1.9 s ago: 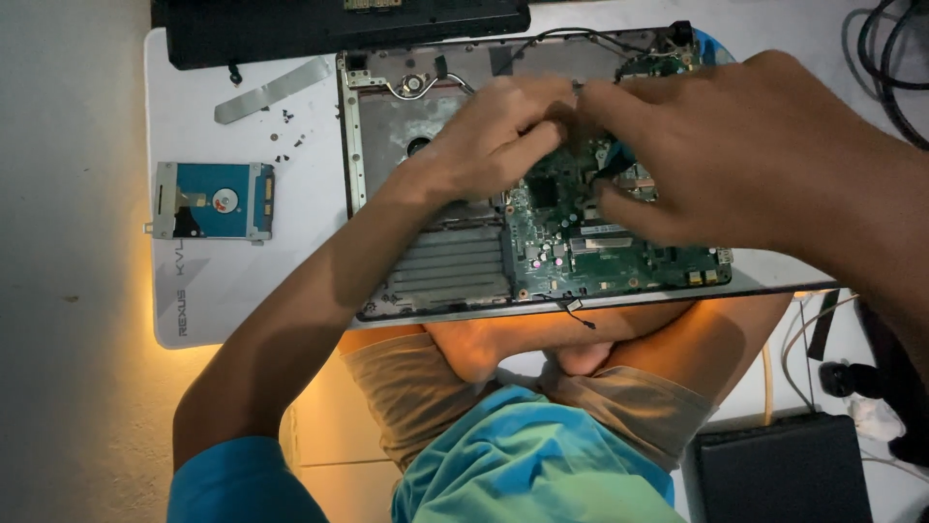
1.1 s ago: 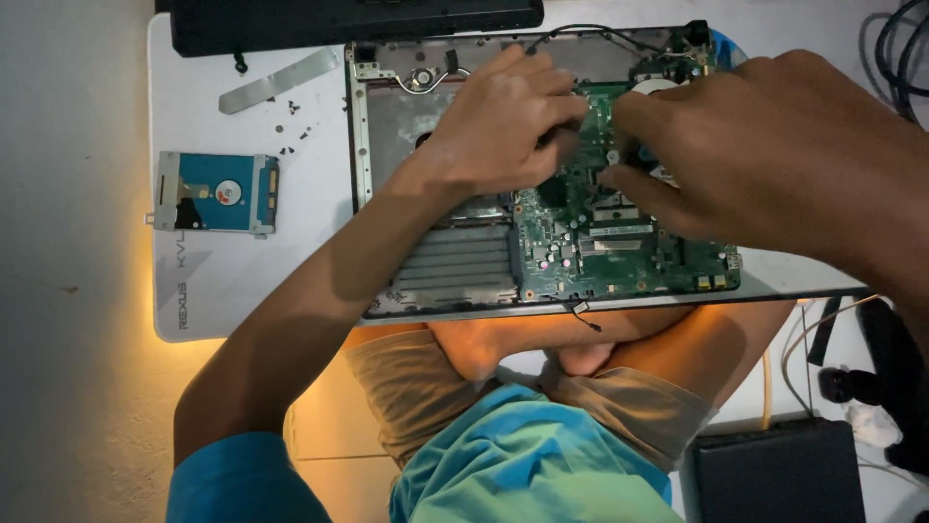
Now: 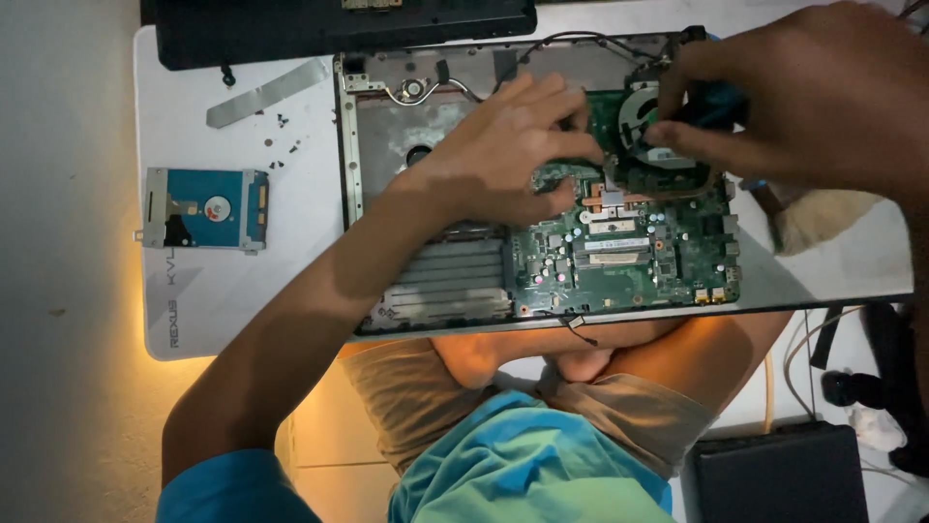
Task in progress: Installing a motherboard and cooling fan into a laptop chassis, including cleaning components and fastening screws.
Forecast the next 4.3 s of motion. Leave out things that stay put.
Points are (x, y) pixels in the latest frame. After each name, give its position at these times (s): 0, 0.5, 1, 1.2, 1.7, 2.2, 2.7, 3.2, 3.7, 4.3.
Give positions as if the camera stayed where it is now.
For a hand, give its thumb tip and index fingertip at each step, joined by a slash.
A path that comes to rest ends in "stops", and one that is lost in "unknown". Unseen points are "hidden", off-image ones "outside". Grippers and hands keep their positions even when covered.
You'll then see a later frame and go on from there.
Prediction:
blue and black screwdriver: (708, 106) (701, 116) (698, 116) (695, 117) (682, 125) (667, 134) (669, 133) (671, 132) (673, 131) (669, 141)
left hand: (566, 182)/(589, 159) (560, 190)/(593, 160) (562, 189)/(591, 159) (560, 189)/(591, 157) (603, 163)/(610, 129) (609, 170)/(613, 150) (617, 178)/(629, 138) (619, 172)/(607, 143) (580, 173)/(603, 139) (586, 167)/(593, 153)
right hand: (684, 129)/(698, 99) (684, 135)/(687, 116) (679, 135)/(681, 114) (685, 139)/(684, 120) (623, 101)/(692, 89) (624, 133)/(686, 73) (630, 105)/(700, 85) (628, 110)/(717, 80) (676, 150)/(690, 92) (680, 166)/(691, 101)

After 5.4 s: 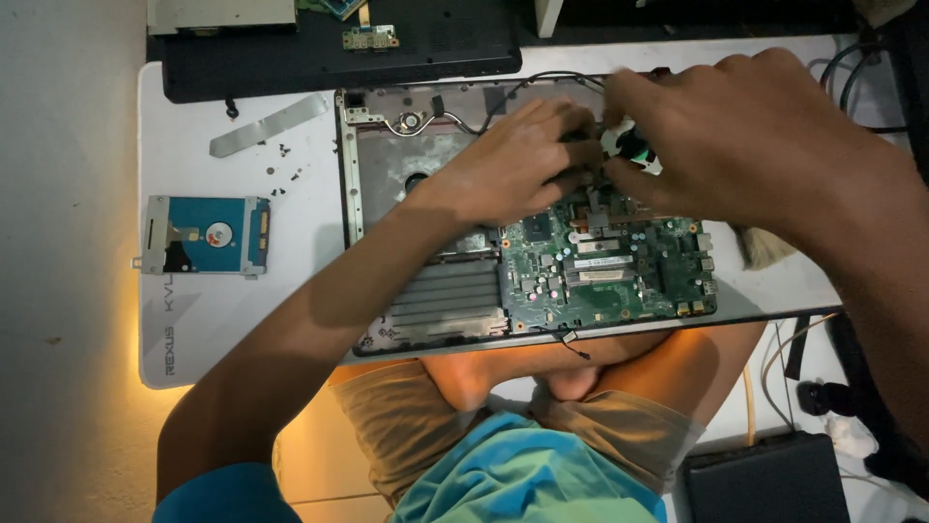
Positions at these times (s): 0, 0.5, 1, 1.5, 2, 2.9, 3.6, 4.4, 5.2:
blue and black screwdriver: (639, 154) (635, 151) hidden hidden hidden hidden (742, 183) (688, 206) (686, 199)
left hand: (568, 180)/(595, 159) (575, 183)/(591, 165) (576, 184)/(590, 168) (579, 184)/(597, 162) (571, 184)/(594, 165) (578, 177)/(590, 158) (580, 219)/(593, 178) (584, 227)/(584, 180) (579, 224)/(578, 178)
right hand: (634, 164)/(652, 105) (630, 167)/(655, 110) (615, 162)/(647, 122) (634, 163)/(660, 144) (643, 176)/(656, 140) (632, 163)/(653, 149) (710, 203)/(715, 185) (705, 225)/(688, 185) (694, 226)/(693, 180)

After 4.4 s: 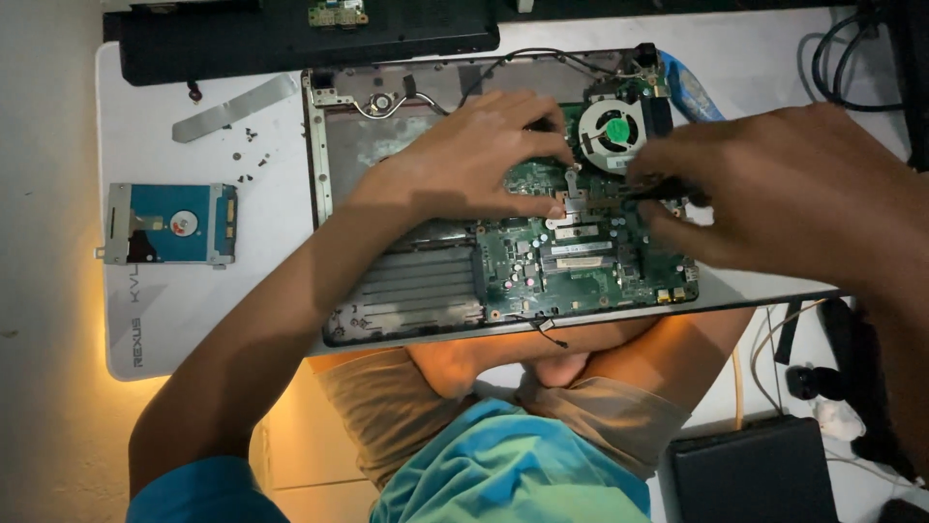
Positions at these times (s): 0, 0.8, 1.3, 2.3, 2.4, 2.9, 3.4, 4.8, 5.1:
blue and black screwdriver: (665, 190) (663, 184) hidden hidden (658, 184) (663, 189) (654, 185) (644, 187) (652, 181)
right hand: (681, 210)/(665, 169) (671, 211)/(671, 164) (608, 183)/(663, 160) (653, 170)/(695, 163) (636, 204)/(677, 161) (656, 207)/(687, 174) (653, 211)/(671, 159) (635, 220)/(649, 159) (619, 206)/(663, 166)

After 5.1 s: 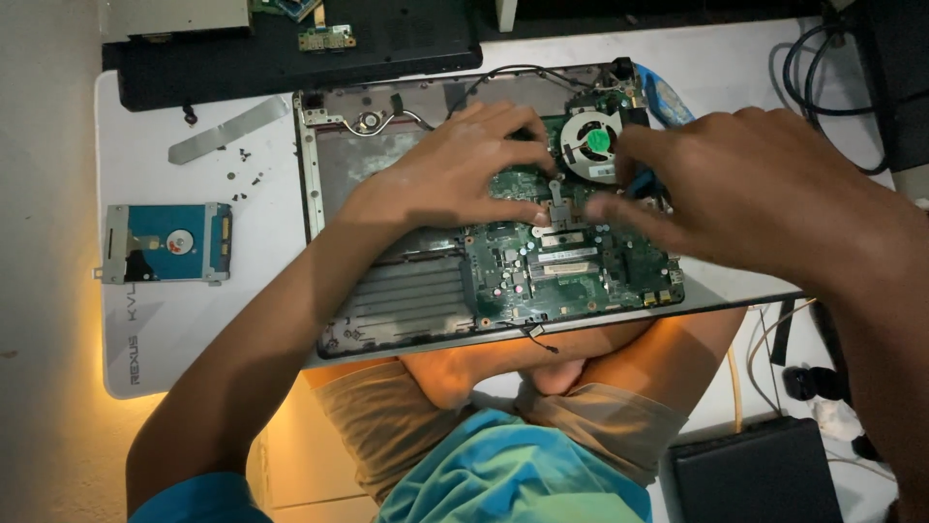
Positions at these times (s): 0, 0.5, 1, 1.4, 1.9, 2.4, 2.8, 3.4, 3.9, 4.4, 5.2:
blue and black screwdriver: (640, 183) (648, 185) (638, 196) (638, 186) (734, 100) (687, 42) (649, 86) (623, 126) stops
left hand: (545, 224)/(543, 174) (545, 222)/(543, 177) (544, 223)/(544, 175) (527, 182)/(544, 169) (540, 176)/(545, 164) (526, 162)/(542, 162) (531, 167)/(545, 162) (524, 166)/(541, 160) (527, 166)/(546, 156) (532, 178)/(535, 163) (533, 172)/(536, 160)
right hand: (609, 208)/(651, 168) (630, 184)/(669, 170) (637, 209)/(650, 184) (637, 202)/(647, 178) (702, 109)/(721, 47) (706, 14)/(688, 33) (655, 70)/(645, 73) (620, 116)/(616, 116) (620, 117)/(616, 117) (615, 125)/(611, 128) (619, 118)/(615, 119)

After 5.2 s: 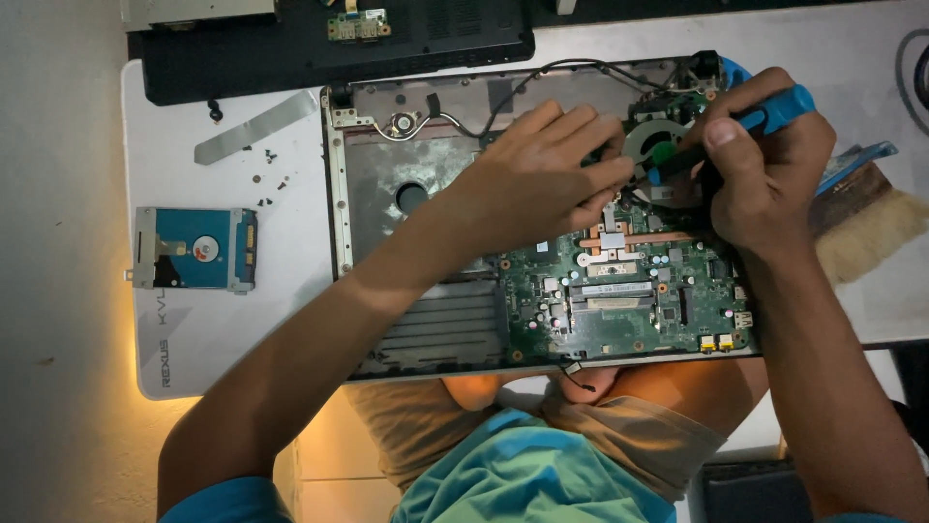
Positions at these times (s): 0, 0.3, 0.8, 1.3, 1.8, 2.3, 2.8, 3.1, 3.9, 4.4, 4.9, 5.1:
blue and black screwdriver: (718, 139) (710, 139) (706, 137) (703, 140) (702, 136) (711, 138) (707, 137) (705, 138) (866, 80) (761, 120) (863, 57) (847, 67)
left hand: (602, 184)/(607, 171) (601, 181)/(606, 172) (605, 190)/(605, 178) (607, 187)/(602, 183) (607, 190)/(606, 185) (600, 194)/(600, 187) (600, 191)/(608, 181) (599, 189)/(603, 182) (605, 195)/(601, 190) (609, 197)/(598, 189) (614, 195)/(601, 166) (602, 216)/(598, 202)
right hand: (719, 123)/(712, 122) (707, 126)/(708, 121) (701, 125)/(698, 124) (686, 132)/(692, 127) (677, 130)/(687, 137) (695, 120)/(704, 123) (690, 122)/(699, 127) (688, 124)/(698, 126) (925, 52)/(877, 61) (760, 107)/(752, 104) (839, 67)/(881, 32) (823, 75)/(859, 40)

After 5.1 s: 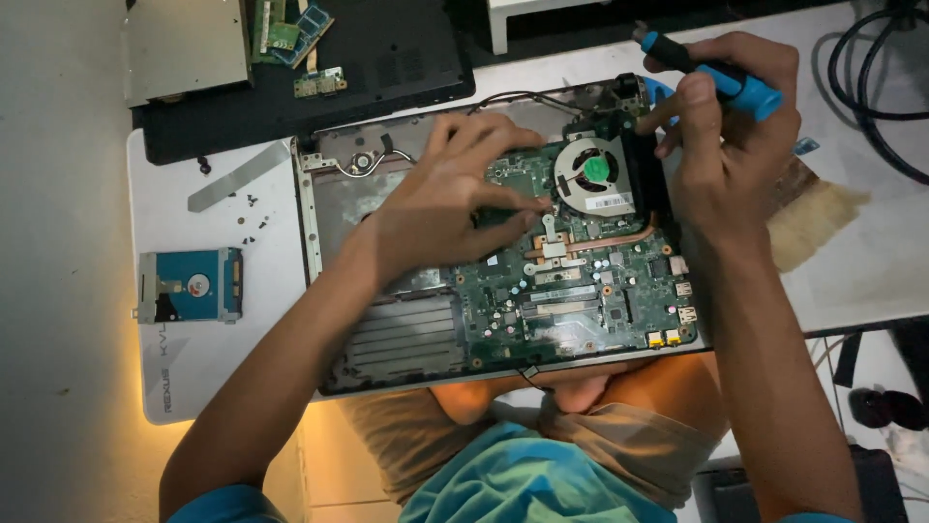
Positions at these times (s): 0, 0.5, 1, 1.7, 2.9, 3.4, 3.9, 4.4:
blue and black screwdriver: (710, 71) (699, 75) (687, 78) (648, 90) (696, 56) (699, 64) (704, 55) (714, 56)
left hand: (538, 223)/(537, 212) (548, 251)/(578, 179) (569, 226)/(567, 184) (572, 219)/(603, 155) (535, 271)/(571, 183) (540, 270)/(568, 193) (537, 254)/(567, 200) (542, 237)/(559, 201)
right hand: (691, 80)/(714, 48) (681, 82)/(698, 50) (673, 89)/(683, 60) (630, 100)/(637, 75) (677, 70)/(682, 39) (680, 75)/(682, 46) (686, 69)/(696, 36) (696, 69)/(703, 38)

